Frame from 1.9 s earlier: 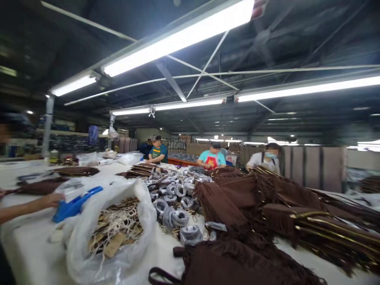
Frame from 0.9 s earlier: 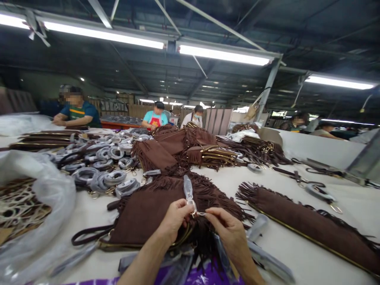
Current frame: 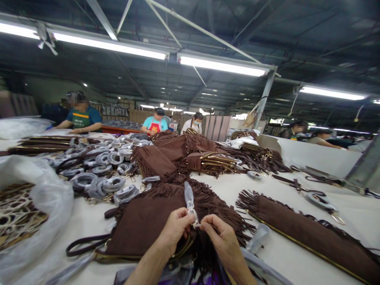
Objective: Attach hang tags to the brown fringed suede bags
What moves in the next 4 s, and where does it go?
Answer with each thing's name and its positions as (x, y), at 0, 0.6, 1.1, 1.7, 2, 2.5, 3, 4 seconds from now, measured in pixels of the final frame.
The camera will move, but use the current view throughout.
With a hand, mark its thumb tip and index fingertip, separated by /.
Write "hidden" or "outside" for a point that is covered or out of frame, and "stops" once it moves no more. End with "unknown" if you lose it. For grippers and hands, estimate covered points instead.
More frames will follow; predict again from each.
left hand: (198, 216)/(192, 221) (195, 236)/(196, 225) (198, 234)/(205, 233) (198, 218)/(196, 209) (203, 228)/(205, 229) (199, 228)/(201, 233) (200, 234)/(199, 235) (197, 245)/(196, 234)
right hand: (202, 223)/(201, 231) (196, 226)/(197, 234) (199, 231)/(199, 236) (200, 227)/(200, 237) (203, 224)/(203, 237) (205, 227)/(206, 240) (203, 229)/(208, 244) (201, 226)/(206, 239)

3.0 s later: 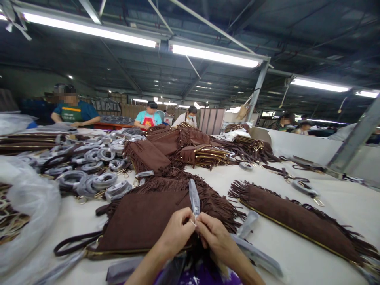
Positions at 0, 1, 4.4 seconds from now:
brown fringed suede bag: (147, 219) (148, 222) (158, 215)
left hand: (192, 225)/(191, 226) (189, 236)/(189, 225) outside
right hand: (194, 220)/(199, 234) (193, 217)/(198, 229) (69, 271)/(66, 280)

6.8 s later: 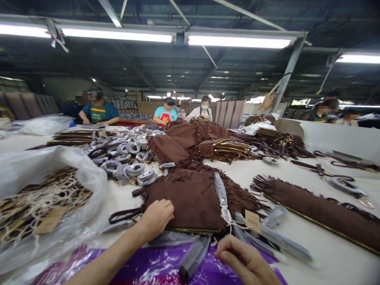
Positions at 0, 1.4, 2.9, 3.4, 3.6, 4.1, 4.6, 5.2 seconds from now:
brown fringed suede bag: (187, 204) (181, 196) hidden hidden hidden (189, 198) (188, 196) (198, 196)
coiled plastic-wrapped strap with gold clasp: (147, 178) (147, 178) (147, 178) (151, 180) (146, 165) (165, 188) (162, 183) (191, 199)
left hand: (172, 218)/(170, 219) (196, 199)/(206, 193) (173, 186)/(176, 188) (147, 191)/(151, 182) (147, 172)/(148, 171) (161, 196)/(166, 181) (166, 200)/(175, 196) (197, 183)/(197, 191)

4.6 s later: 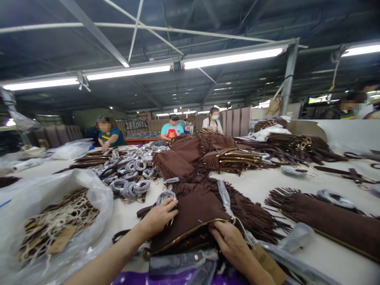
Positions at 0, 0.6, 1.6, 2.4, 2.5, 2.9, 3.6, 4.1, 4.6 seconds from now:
brown fringed suede bag: (191, 214) (200, 213) (188, 216) (186, 215) (185, 216) (181, 216) (183, 213) (182, 213) (186, 213)
coiled plastic-wrapped strap with gold clasp: (166, 199) (193, 216) (181, 215) (185, 229) (185, 229) (183, 227) stops
left hand: (169, 218)/(178, 214) (197, 199)/(198, 208) (201, 211)/(207, 202) (200, 204)/(203, 212) (201, 207)/(204, 215) (211, 224)/(210, 223) (212, 224)/(215, 230) (212, 224)/(215, 230) (211, 226)/(215, 233)
right hand: (213, 229)/(212, 236) (213, 228)/(218, 238) (213, 225)/(218, 235) (215, 226)/(210, 228) (216, 228)/(214, 229) (219, 231)/(220, 223) (217, 224)/(217, 226) (217, 223)/(218, 227) (219, 226)/(216, 232)

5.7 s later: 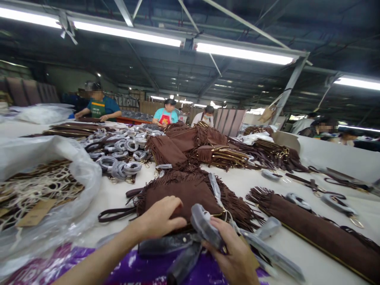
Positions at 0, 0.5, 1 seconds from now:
brown fringed suede bag: (181, 199) (189, 195) (178, 205)
coiled plastic-wrapped strap with gold clasp: (206, 226) (185, 222) hidden
left hand: (182, 220)/(183, 214) (173, 199)/(174, 206) (145, 227)/(147, 235)
right hand: (208, 238)/(205, 222) (196, 233)/(186, 223) (185, 223)/(177, 215)

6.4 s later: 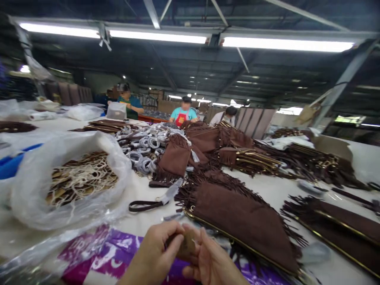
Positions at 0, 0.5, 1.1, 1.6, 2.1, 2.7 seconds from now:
kraft paper hang tag with string: (188, 244) outside outside outside outside hidden
right hand: (198, 228)/(181, 226) (260, 245)/(246, 232) outside outside outside (330, 268)/(327, 272)

